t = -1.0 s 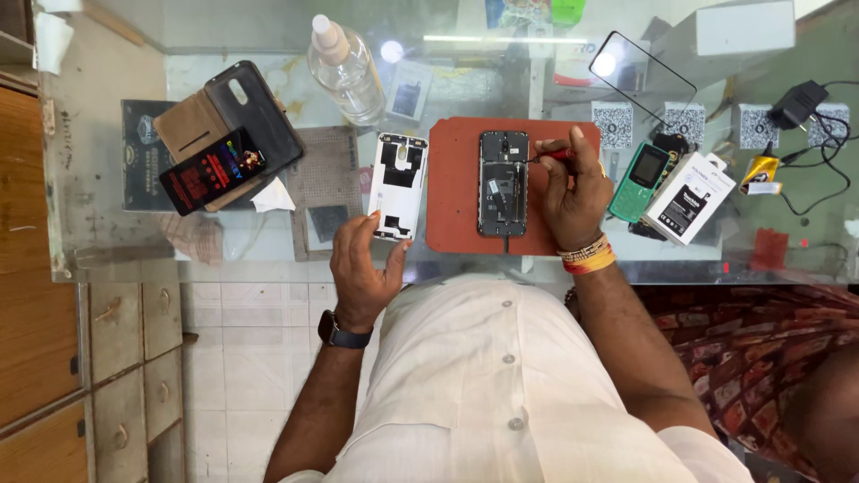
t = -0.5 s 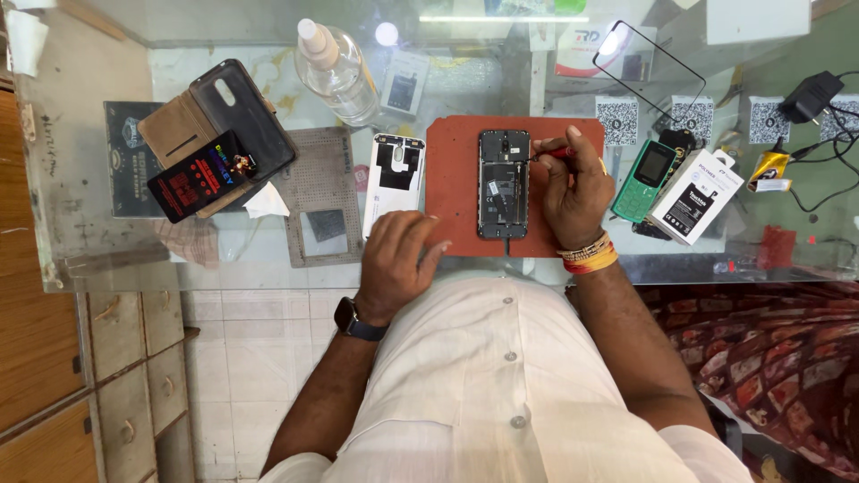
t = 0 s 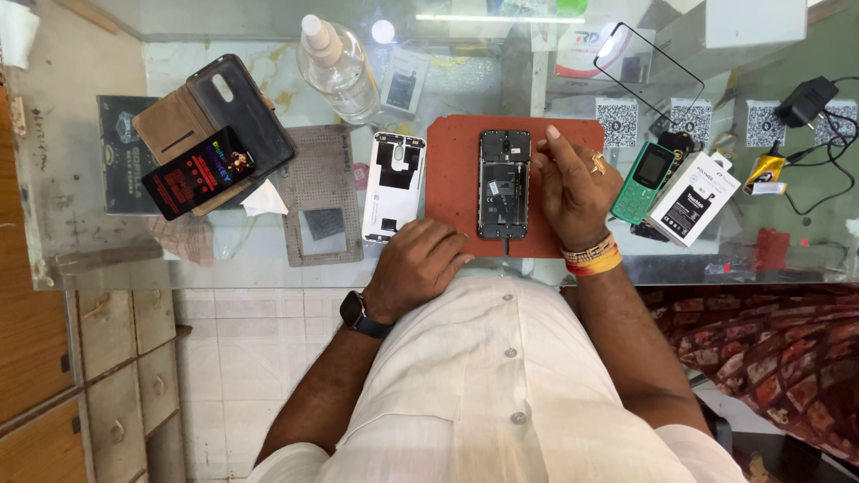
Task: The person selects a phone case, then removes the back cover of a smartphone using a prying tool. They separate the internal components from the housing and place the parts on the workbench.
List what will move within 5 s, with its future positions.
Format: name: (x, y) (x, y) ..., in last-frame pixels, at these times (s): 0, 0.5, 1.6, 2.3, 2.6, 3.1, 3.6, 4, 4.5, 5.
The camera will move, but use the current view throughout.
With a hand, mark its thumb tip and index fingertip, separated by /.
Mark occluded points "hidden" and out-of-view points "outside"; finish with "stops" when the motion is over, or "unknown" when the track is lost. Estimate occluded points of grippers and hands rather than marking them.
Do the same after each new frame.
red precision screwdriver: (550, 157) (547, 152) (545, 152) (550, 160) (551, 146) (531, 147) (511, 147) (501, 160) hidden hidden
left hand: (470, 259)/(462, 242) (481, 258)/(481, 227) (481, 267)/(470, 246) (483, 266)/(470, 251) (480, 260)/(473, 240) (463, 235)/(456, 221) (476, 255)/(473, 234) (475, 255)/(471, 232) (462, 254)/(459, 231) (484, 274)/(484, 248)
right hand: (539, 153)/(550, 125) (540, 151)/(545, 122) (540, 149)/(540, 121) (537, 153)/(544, 124) (546, 158)/(563, 110) (528, 155)/(554, 114) (506, 152)/(522, 115) (485, 159)/(493, 131) (498, 156)/(480, 119) (502, 155)/(486, 118)

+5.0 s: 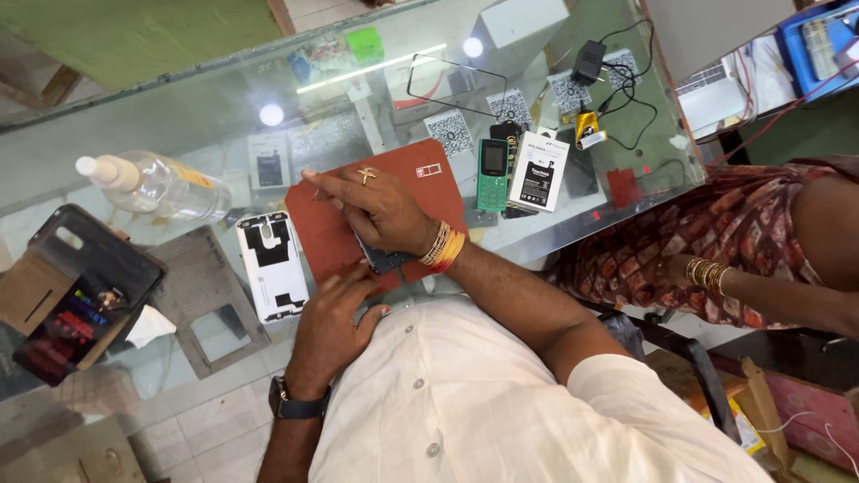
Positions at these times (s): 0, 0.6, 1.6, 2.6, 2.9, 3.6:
red precision screwdriver: hidden hidden (376, 173) (344, 190) stops
left hand: (385, 309)/(377, 285) (378, 311)/(360, 293) (339, 249)/(330, 244) (342, 215)/(342, 211) (342, 214)/(340, 214) (333, 218)/(333, 211)
right hand: (346, 201)/(306, 179) (339, 200)/(305, 177) (376, 181)/(373, 141) (349, 195)/(323, 171) (357, 187)/(329, 162) (344, 199)/(329, 165)

